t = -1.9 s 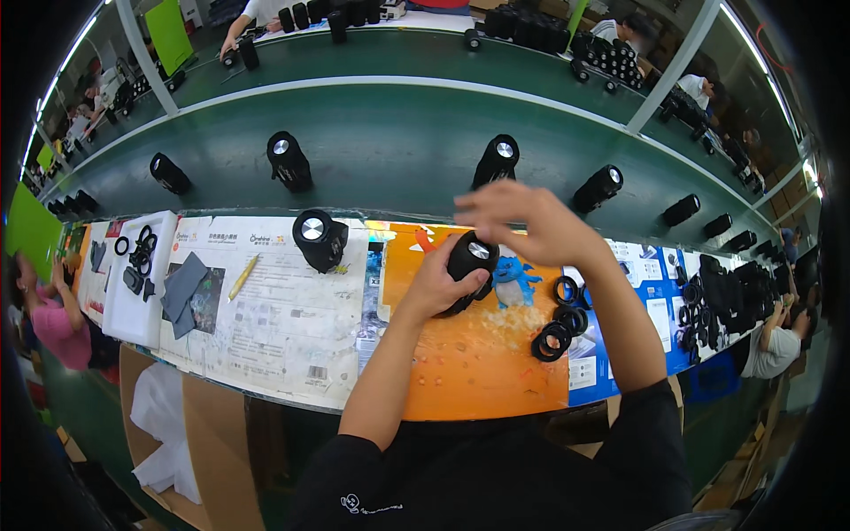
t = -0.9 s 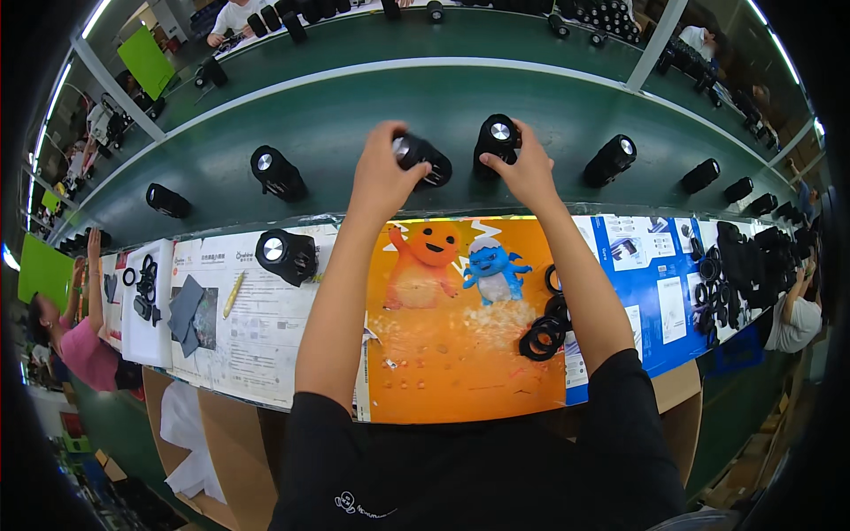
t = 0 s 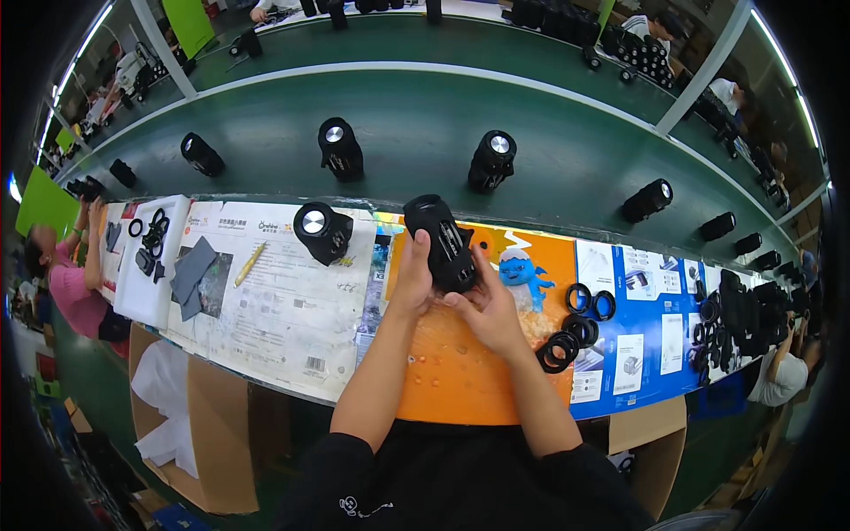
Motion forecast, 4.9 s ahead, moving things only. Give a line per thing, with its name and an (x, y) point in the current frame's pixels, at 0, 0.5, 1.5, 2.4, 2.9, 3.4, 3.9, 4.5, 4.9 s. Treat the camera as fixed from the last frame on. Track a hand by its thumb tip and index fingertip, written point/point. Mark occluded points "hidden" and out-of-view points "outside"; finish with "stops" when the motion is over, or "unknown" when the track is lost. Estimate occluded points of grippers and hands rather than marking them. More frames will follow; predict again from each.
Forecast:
black cylindrical speaker: (441, 243) (429, 249) (442, 256) (457, 262) (449, 266) (459, 275) (463, 277) (468, 277) (471, 281)
black ring cap: (578, 297) (578, 297) (578, 297) (577, 296) (504, 264) (500, 230) (471, 246) (476, 248) (484, 255)
left hand: (422, 227)/(442, 218) (412, 224)/(419, 204) (443, 239)/(448, 223) (431, 223)/(444, 221) (432, 227)/(453, 229) (477, 261)/(469, 233) (484, 273)/(475, 239) (485, 273)/(476, 239) (497, 277)/(482, 241)
right hand: (450, 289)/(472, 245) (439, 299)/(462, 250) (439, 302)/(468, 258) (573, 285)/(571, 262) (519, 277)/(518, 258) (512, 233)/(509, 232) (484, 242)/(484, 245) (494, 263)/(462, 242) (484, 239)/(464, 220)

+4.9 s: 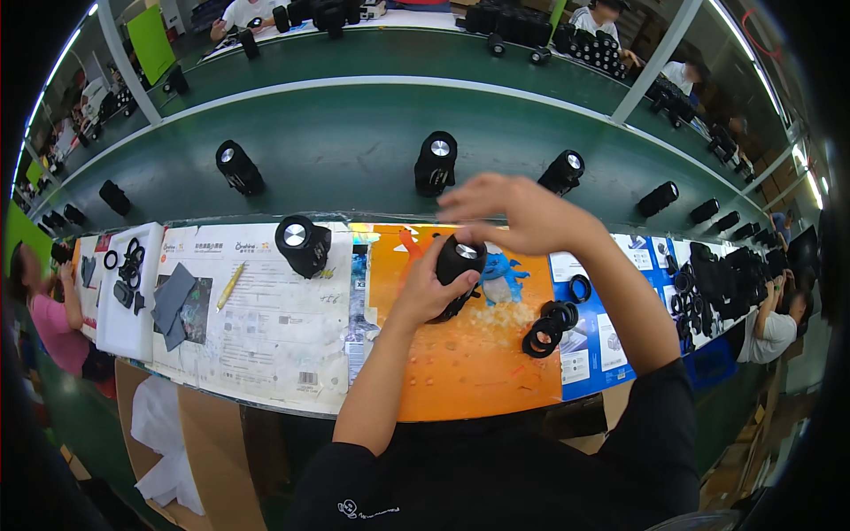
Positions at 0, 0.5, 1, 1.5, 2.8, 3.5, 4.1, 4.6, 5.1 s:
black cylindrical speaker: (457, 275) (475, 270) (448, 176) (466, 158) (564, 183) stops
black cylindrical speaker: (436, 163) (436, 163) (491, 156) (533, 174) (440, 245) (448, 249) (467, 254) (484, 256) (450, 257)
black ring cap: (465, 251) (434, 211) (401, 170) (444, 150) hidden hidden hidden hidden hidden
left hand: (478, 272)/(459, 240) (465, 291)/(442, 240) (416, 193)/(396, 156) (425, 178)/(416, 145) (396, 248)/(410, 221) (431, 262)/(423, 228) (418, 254)/(412, 230) (426, 250)/(417, 224) (394, 229)/(418, 226)
right hand: (465, 235)/(443, 220) (427, 214)/(417, 217) (445, 171)/(459, 131) (472, 192)/(500, 150) (418, 304)/(442, 254) (422, 305)/(442, 259) (422, 296)/(437, 262) (569, 290)/(566, 278) (580, 278)/(581, 268)

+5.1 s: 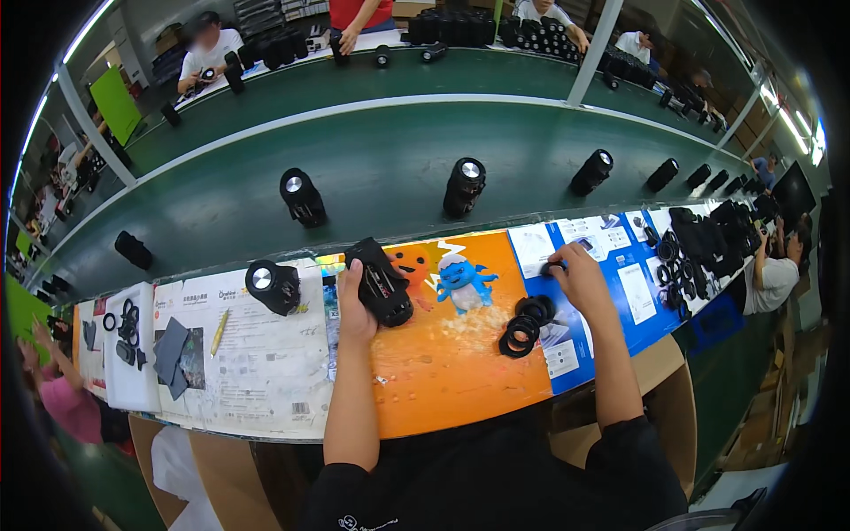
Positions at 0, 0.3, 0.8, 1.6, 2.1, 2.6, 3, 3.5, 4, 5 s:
black cylindrical speaker: (380, 281) (383, 281) (395, 284) (418, 287) (421, 288) (431, 286) (427, 286) (342, 224) (331, 197) (399, 186)
black cylindrical speaker: (303, 196) (303, 196) (303, 196) (303, 196) (303, 196) (303, 196) (303, 196) (303, 196) (393, 179) (367, 274)
black ring cap: (552, 267) (466, 265) (454, 278) (412, 262) (414, 260) (428, 264) (385, 244) (335, 219) (324, 181) hidden
left hand: (354, 258)/(379, 251) (344, 257)/(385, 249) (392, 265)/(393, 255) (434, 291)/(419, 258) (431, 286)/(417, 253) (444, 285)/(421, 251) (442, 300)/(415, 257) (357, 237)/(334, 198) (335, 209)/(331, 176) (372, 274)/(369, 250)
right hand: (552, 270)/(551, 260) (474, 279)/(477, 263) (463, 288)/(463, 278) (439, 267)/(429, 261) (436, 272)/(419, 261) (435, 247)/(408, 239) (381, 247)/(382, 259) (401, 195)/(401, 157) (396, 196)/(416, 150) (395, 330)/(407, 275)

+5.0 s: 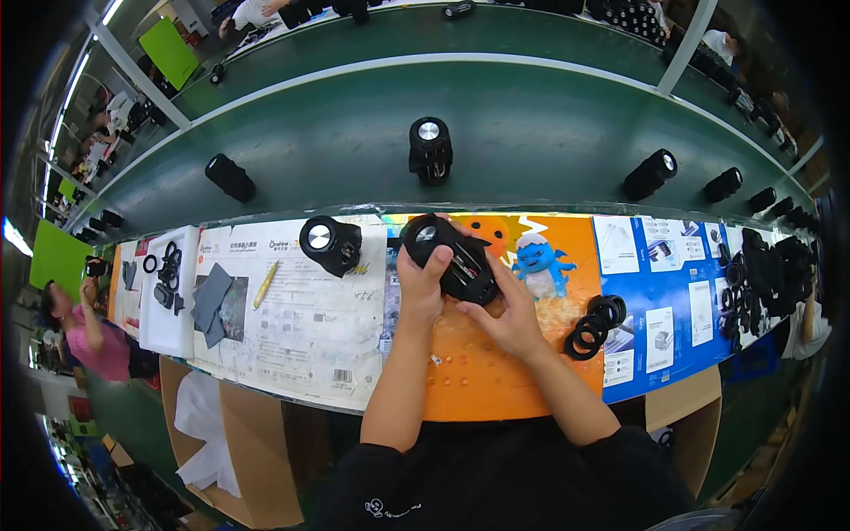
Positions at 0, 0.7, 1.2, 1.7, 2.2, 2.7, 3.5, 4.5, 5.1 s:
black cylindrical speaker: (450, 260) (456, 255) (462, 258) (462, 265) (470, 270) (471, 269) (470, 276) (482, 282) (485, 280)
black ring cap: (600, 316) (600, 316) (600, 316) (600, 316) (600, 316) (594, 316) (517, 258) (492, 260) (494, 258)
left hand: (445, 246)/(443, 217) (424, 250)/(445, 217) unknown
right hand: (458, 309)/(480, 250) (457, 310)/(485, 254) (461, 308)/(482, 257) (462, 305)/(480, 257) (469, 296)/(480, 258) (576, 338)/(573, 325) (527, 273)/(529, 261) (514, 277)/(512, 267) (516, 277)/(496, 264)

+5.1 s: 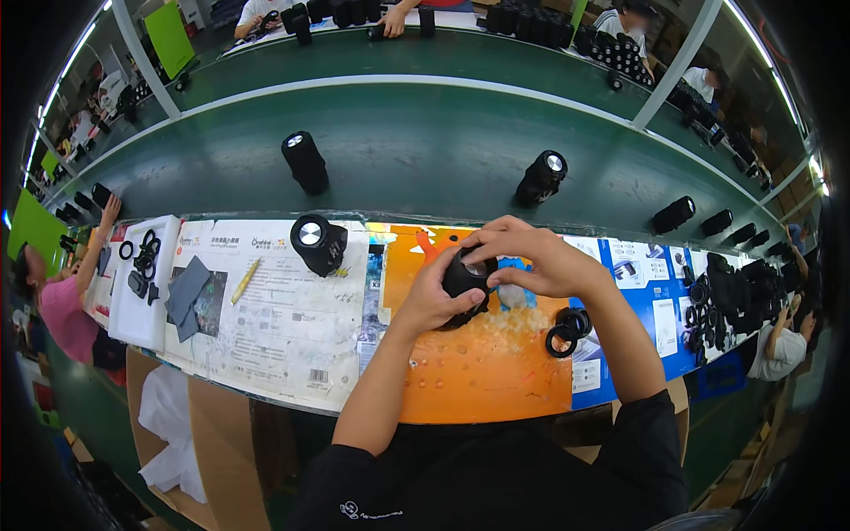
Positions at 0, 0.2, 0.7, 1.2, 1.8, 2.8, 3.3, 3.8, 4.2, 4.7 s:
black cylindrical speaker: (464, 287) (465, 283) (463, 285) (454, 281) (482, 197) (530, 185) stops
black cylindrical speaker: (304, 162) (304, 162) (304, 162) (304, 162) (304, 162) (328, 183) (438, 290) (460, 248) (452, 259) (443, 263)
black ring cap: (475, 263) (476, 262) (473, 264) (457, 248) (512, 183) hidden hidden hidden hidden hidden
left hand: (484, 293)/(472, 251) (486, 292)/(471, 245) (487, 289)/(470, 247) (463, 261)/(461, 244) (443, 240)/(450, 238) (439, 237)/(444, 234) (417, 226)/(453, 240) (414, 237)/(427, 221) (427, 246)/(434, 226) (389, 246)/(412, 220)
right hand: (495, 282)/(477, 269) (496, 286)/(462, 270) (465, 233)/(448, 226) (481, 211)/(457, 214) (484, 186)/(503, 166) (386, 175)/(391, 140) (483, 283)/(478, 206) (445, 284)/(469, 239) (436, 305)/(448, 262) (427, 307)/(452, 256)

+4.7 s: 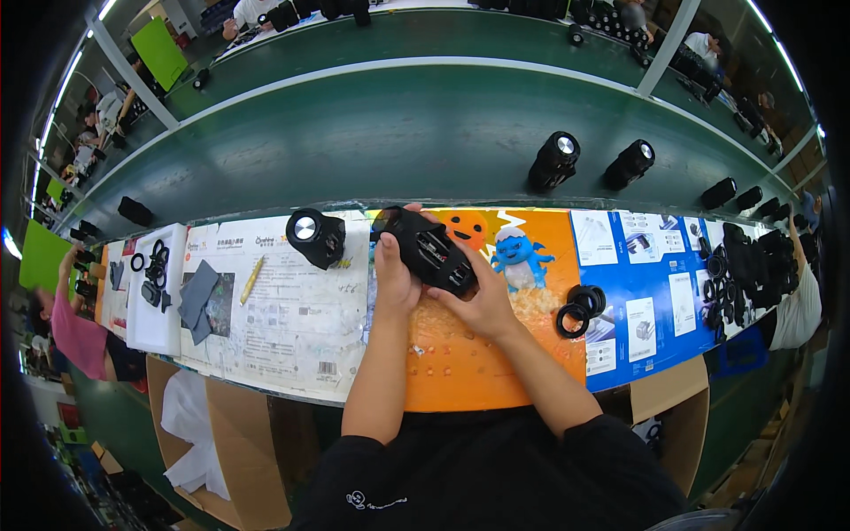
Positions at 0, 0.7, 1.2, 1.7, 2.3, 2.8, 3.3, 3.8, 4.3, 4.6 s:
black cylindrical speaker: (425, 252) (436, 249) (441, 255) (477, 250) (469, 262) (470, 271) (461, 274) (459, 272) (461, 273) (463, 283)
black ring cap: (572, 320) (572, 320) (572, 320) (549, 299) (518, 272) (477, 227) (475, 239) (477, 241) (482, 247) (472, 238)
left hand: (385, 234)/(410, 206) (417, 239)/(436, 214) (412, 239)/(443, 220) (402, 216)/(434, 219) (440, 242)/(450, 220) (486, 268)/(475, 235) (491, 271)/(480, 234) (492, 270)/(480, 229) (501, 273)/(484, 230) (499, 271)/(486, 236)
right hand: (432, 293)/(454, 239) (437, 294)/(458, 248) (437, 294)/(459, 247) (549, 303)/(549, 282) (521, 294)/(523, 276) (497, 228)/(486, 226) (493, 254)/(482, 245) (504, 263)/(466, 246) (471, 224)/(457, 219) (437, 219)/(435, 230)

